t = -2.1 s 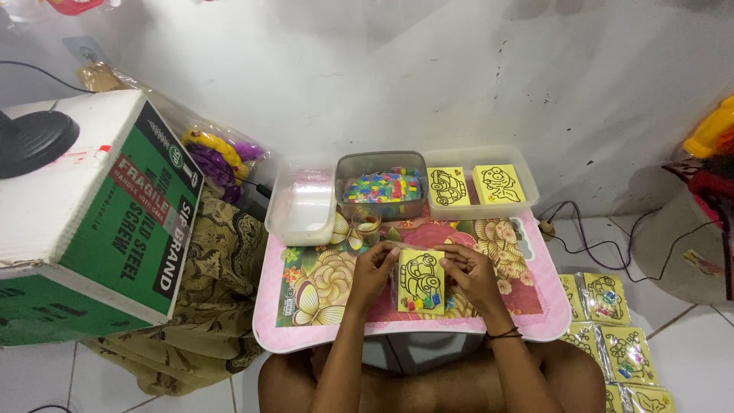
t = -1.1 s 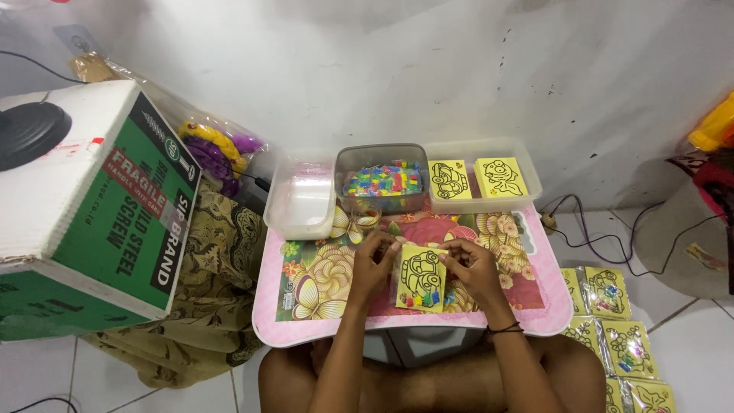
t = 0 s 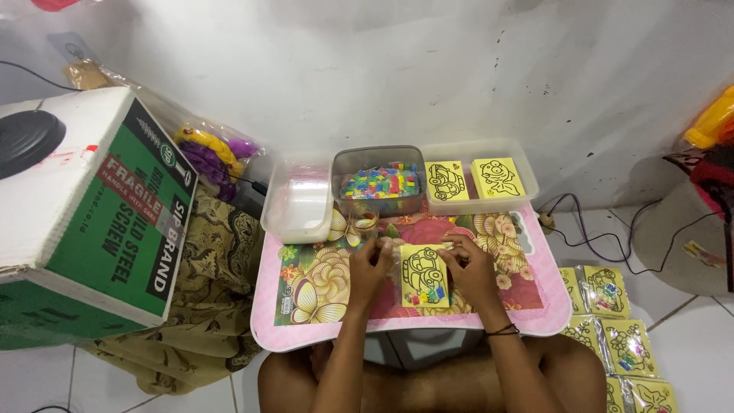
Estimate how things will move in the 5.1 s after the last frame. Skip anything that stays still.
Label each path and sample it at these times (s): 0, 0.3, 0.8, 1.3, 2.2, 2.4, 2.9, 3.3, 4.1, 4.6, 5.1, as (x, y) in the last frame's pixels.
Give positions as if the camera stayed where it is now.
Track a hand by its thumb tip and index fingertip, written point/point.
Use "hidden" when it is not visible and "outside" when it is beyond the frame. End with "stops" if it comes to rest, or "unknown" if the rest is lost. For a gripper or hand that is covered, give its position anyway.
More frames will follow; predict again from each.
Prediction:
yellow car picture card in clear plastic bag: (424, 275) (427, 276) (421, 268) (419, 265) (418, 266) (420, 269) (424, 263) (419, 254) (424, 262) stops
left hand: (390, 243)/(391, 255) (416, 271)/(415, 265) (413, 260)/(416, 248) (417, 262)/(416, 242) (403, 264)/(392, 222) (407, 266)/(394, 223) (410, 265)/(395, 223) (406, 261)/(399, 230) (401, 253)/(393, 220) (406, 259)/(400, 228) (404, 258)/(398, 227)
right hand: (440, 251)/(440, 242) (439, 250)/(439, 245) (429, 261)/(421, 243) (423, 262)/(419, 242) (432, 264)/(457, 216) (433, 262)/(459, 214) (443, 257)/(458, 218) (437, 273)/(430, 232) (444, 257)/(451, 221) (447, 263)/(451, 223) (449, 255)/(458, 220)

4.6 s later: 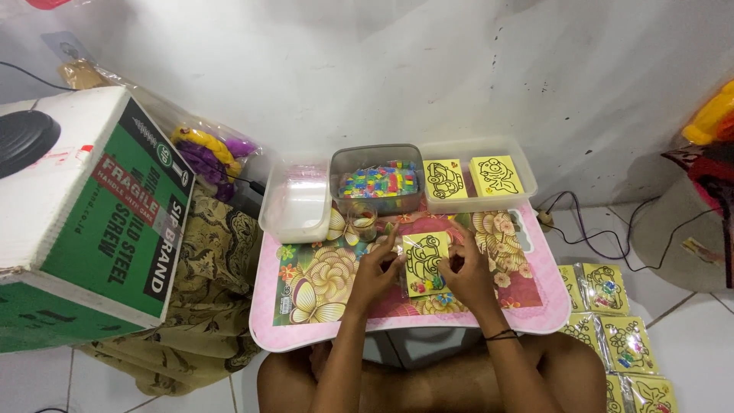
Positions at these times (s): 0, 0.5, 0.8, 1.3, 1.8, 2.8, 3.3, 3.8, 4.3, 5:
yellow car picture card in clear plastic bag: (427, 263) (427, 262) (433, 257) (462, 267) (568, 280) (657, 404) (652, 399) (653, 406) stops
right hand: (446, 261)/(450, 221) (448, 254)/(457, 218) (453, 248)/(466, 220) (482, 258)/(480, 251) (594, 274)/(588, 270) (687, 399)/(689, 394) (642, 391)/(673, 371) (645, 392)/(666, 368) (601, 392)/(632, 387) (596, 401)/(630, 381)

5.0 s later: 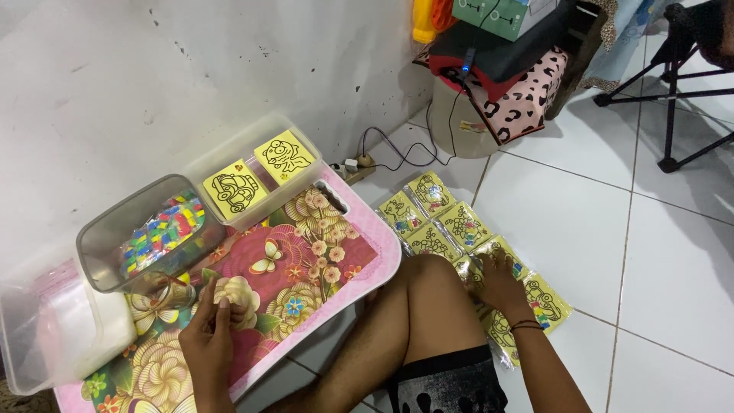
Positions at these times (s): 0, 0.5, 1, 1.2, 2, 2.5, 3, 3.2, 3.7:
right hand: (466, 288)/(479, 256) (478, 294)/(479, 252) (445, 232)/(453, 229) (445, 227)/(455, 228) (430, 230)/(437, 208) (394, 211)/(411, 189) (395, 205)/(412, 185) (396, 194)/(406, 176) (263, 256)/(260, 240)

